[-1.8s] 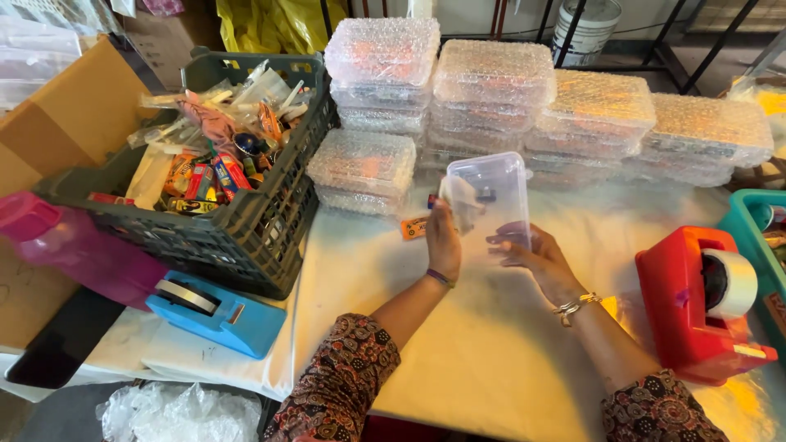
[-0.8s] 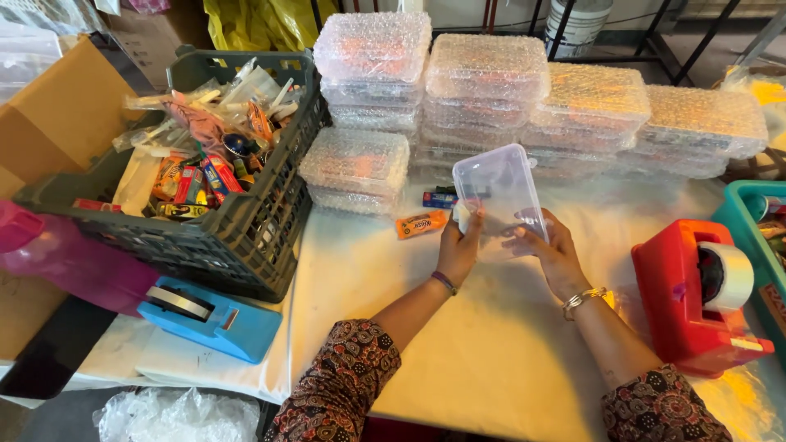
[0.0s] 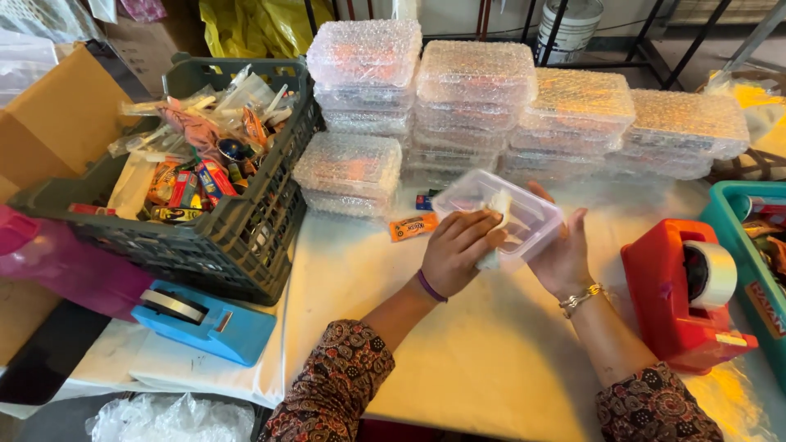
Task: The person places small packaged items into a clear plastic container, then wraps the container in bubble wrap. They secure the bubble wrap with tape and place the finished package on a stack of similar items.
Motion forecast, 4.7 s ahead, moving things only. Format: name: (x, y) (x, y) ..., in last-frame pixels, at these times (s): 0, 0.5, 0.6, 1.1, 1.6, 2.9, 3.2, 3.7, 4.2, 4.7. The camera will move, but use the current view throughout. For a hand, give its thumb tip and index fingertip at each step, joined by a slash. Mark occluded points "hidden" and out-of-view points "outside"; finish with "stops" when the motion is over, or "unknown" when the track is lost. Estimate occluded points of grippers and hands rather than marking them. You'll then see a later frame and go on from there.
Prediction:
clear plastic hinged container: (501, 214) (484, 219) (482, 220) (483, 218) (476, 204) (472, 215) (476, 219) (466, 222) stops
white wiping cloth: (495, 221) (467, 216) (453, 205) (455, 206) (506, 228) (473, 225) (484, 229) (439, 204) (470, 219) (450, 231)
left hand: (489, 252)/(502, 231) (494, 243)/(470, 188) (482, 230)/(449, 180) (479, 225)/(450, 179) (515, 273)/(515, 221) (505, 258)/(461, 199) (504, 272)/(477, 206) (449, 212)/(415, 171) (481, 231)/(460, 184) (431, 205)/(440, 200)
right hand: (586, 209)/(532, 183) (521, 223)/(512, 203) (506, 233)/(500, 208) (516, 229)/(504, 204) (532, 222)/(524, 196) (503, 242)/(491, 205) (533, 234)/(494, 203) (465, 268)/(478, 212) (478, 274)/(488, 209) (475, 265)/(484, 207)

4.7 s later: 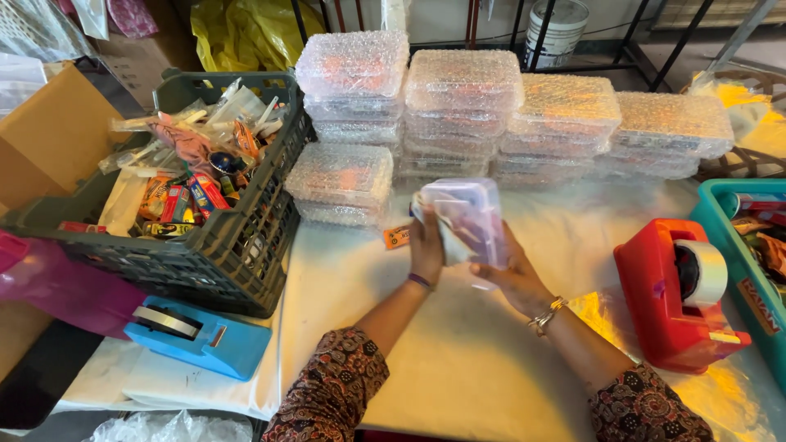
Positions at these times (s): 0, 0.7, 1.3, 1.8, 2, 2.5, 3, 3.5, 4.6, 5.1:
clear plastic hinged container: (467, 227) (481, 261) (485, 224) (497, 220) (490, 221) (481, 250) (469, 248) (471, 239) (497, 235) (497, 235)
white wiping cloth: (447, 236) (434, 259) (435, 232) (423, 226) (389, 223) (325, 266) stops
small clear plastic bag: hidden hidden hidden hidden hidden hidden hidden hidden (603, 334) (626, 356)
left hand: (428, 210)/(437, 205) (461, 235)/(435, 255) (428, 201)/(455, 207) (432, 208)/(413, 216) (409, 240)/(376, 223) (449, 279)/(456, 236) (441, 227)/(437, 206) (435, 207)/(408, 188) (568, 351)/(585, 337) (608, 362)/(617, 348)
right hand: (472, 269)/(480, 211) (525, 278)/(513, 195) (500, 263)/(510, 223) (537, 246)/(535, 208) (515, 254)/(521, 206) (502, 278)/(513, 208) (507, 299)/(516, 200) (542, 244)/(498, 213) (608, 187)/(596, 178) (687, 268)/(720, 236)

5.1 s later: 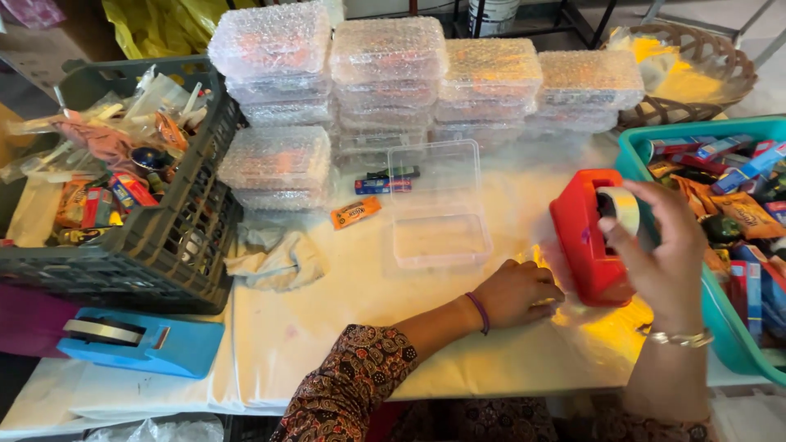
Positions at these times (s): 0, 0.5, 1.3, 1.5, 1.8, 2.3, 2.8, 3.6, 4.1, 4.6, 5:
clear plastic hinged container: (438, 206) (438, 206) (438, 206) (438, 206) (437, 203) (486, 194) stops
small clear plastic bag: (565, 309) (591, 327) (478, 249) (440, 237) (383, 210) (386, 205) (410, 254) (390, 294) (390, 292) (386, 285) (408, 259)
black smartphone: (12, 383) (12, 383) (12, 383) (12, 383) (12, 383) (12, 383) (12, 383) (12, 383) outside hidden hidden
left hand: (549, 317)/(557, 304) (570, 319)/(564, 310) (446, 219)/(442, 223) (417, 211)/(417, 189) (372, 196)/(354, 164) (386, 193)/(383, 178) (381, 219)/(353, 178) outside outside outside (384, 239)/(358, 195)
right hand: (604, 221)/(630, 189) (605, 255)/(638, 229) (510, 261)/(530, 206) (455, 222)/(456, 203) (415, 252)/(420, 220) (454, 254)/(463, 220) (430, 245)/(433, 239) (412, 266)/(412, 261) (413, 269)/(414, 266) (411, 269)/(416, 266) (429, 234)/(431, 228)

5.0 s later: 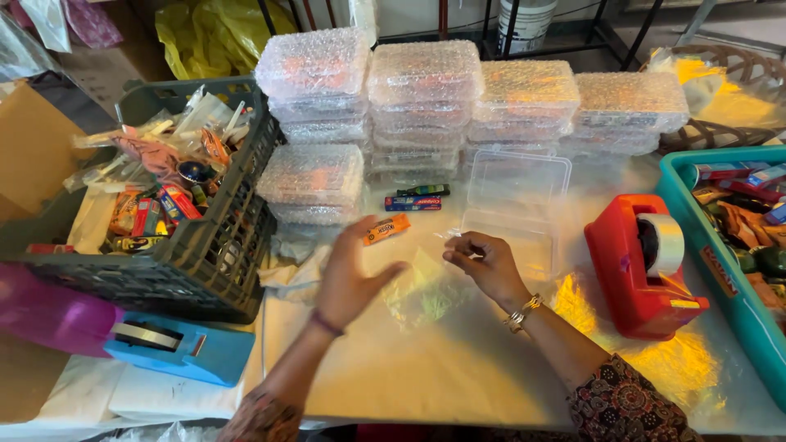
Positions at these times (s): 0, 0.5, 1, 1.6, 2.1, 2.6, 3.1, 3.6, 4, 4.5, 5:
small clear plastic bag: (427, 280) (439, 266) (439, 276) (429, 278) (406, 274) (413, 270) (406, 274) (416, 275) (416, 283) (402, 278) (406, 283)
small Colgate toothpaste box: (413, 204) (413, 204) (413, 204) (413, 204) (413, 204) (427, 209) (449, 272) (420, 278) (411, 291) (396, 297) (401, 300)
left hand: (403, 262)/(378, 219) (436, 250)/(427, 225) (438, 255)/(432, 252) (422, 268)/(410, 261) (390, 269)/(385, 262) (403, 267)/(398, 264) (405, 258)/(402, 257) (423, 309)/(416, 232) (427, 328)/(419, 238) (402, 281)/(394, 249) (413, 278)/(411, 249)
right hand: (449, 255)/(451, 249) (457, 241)/(463, 237) (450, 253)/(443, 250) (469, 240)/(468, 247) (444, 245)/(441, 230) (448, 218)/(453, 210) (469, 279)/(457, 267) (461, 283)/(450, 257) (437, 300)/(427, 257) (440, 219)/(430, 212) (422, 214)/(431, 206)

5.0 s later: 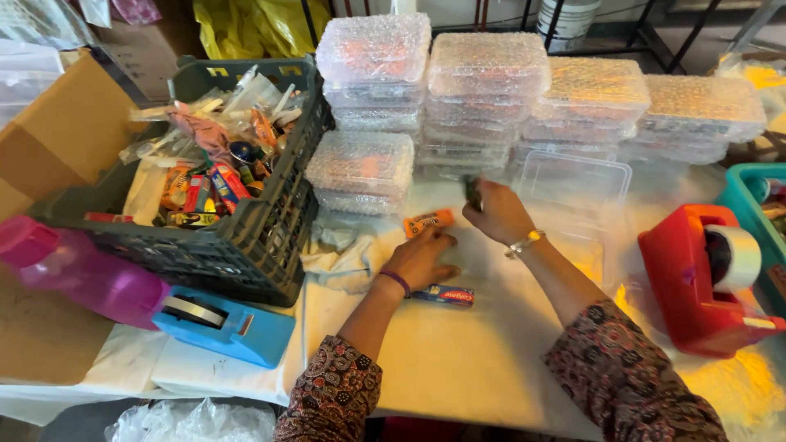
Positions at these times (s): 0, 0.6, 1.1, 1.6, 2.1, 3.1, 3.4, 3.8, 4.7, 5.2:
small clear plastic bag: (447, 277) (445, 267) (450, 264) (450, 268) (444, 278) (445, 278) (453, 277) (436, 288) (441, 273) (440, 263)
small Colgate toothpaste box: (442, 295) (442, 288) (446, 283) (445, 288) (438, 294) (441, 294) (449, 296) (445, 297) (438, 284) (431, 272)
small dark green bottle: (473, 193) (509, 249) (517, 245) (492, 262) (461, 271) (456, 276) (461, 277) (426, 278) (468, 267) (507, 248)
left hand: (455, 273)/(453, 244) (454, 253)/(450, 252) (455, 251)/(450, 249) (457, 249)/(455, 249) (457, 249)/(447, 240) (462, 254)/(463, 245) (476, 251)/(475, 235) (398, 266)/(403, 248) (424, 244)/(424, 242) (419, 236)/(411, 207)
right hand: (467, 209)/(476, 202) (521, 245)/(522, 241) (528, 242)/(529, 233) (519, 261)/(506, 246) (498, 281)/(487, 257) (472, 294)/(478, 242) (467, 302)/(478, 230) (488, 275)/(492, 224) (492, 281)/(481, 255) (531, 264)/(526, 248)

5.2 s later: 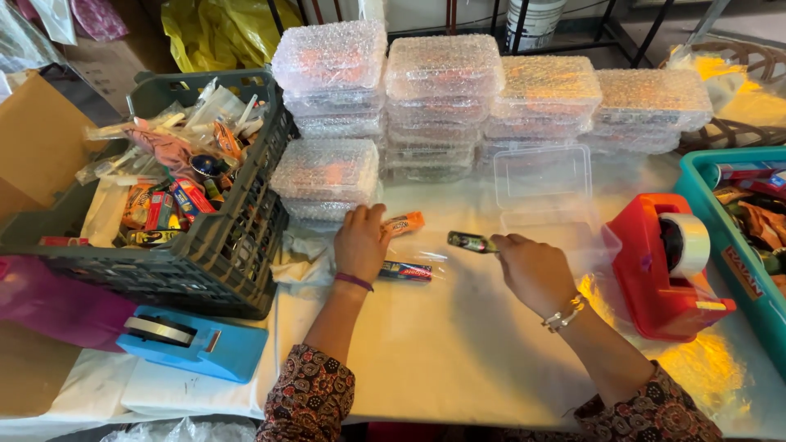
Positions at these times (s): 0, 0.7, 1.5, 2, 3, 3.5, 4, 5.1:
small Colgate toothpaste box: (403, 271) (411, 277) (417, 274) (419, 285) (419, 271) (412, 287) stops
small dark green bottle: (474, 243) (471, 249) (426, 261) (431, 268) (420, 257) (411, 272) stops
orange sachet: (402, 225) (402, 225) (402, 225) (402, 225) (394, 227) (457, 206) (468, 237) (469, 249)
left hand: (391, 237)/(381, 208) (429, 274)/(421, 239) (410, 232)/(415, 212) (431, 255)/(426, 223) (407, 256)/(407, 252) (410, 246)/(406, 234) (415, 241)/(411, 242) (417, 252)/(412, 250)
right hand: (499, 257)/(494, 242) (494, 256)/(489, 247) (462, 272)/(447, 239) (460, 275)/(446, 259) (411, 205)/(408, 202) (463, 208)/(467, 192) (482, 234)/(477, 229) (481, 241)/(477, 234)

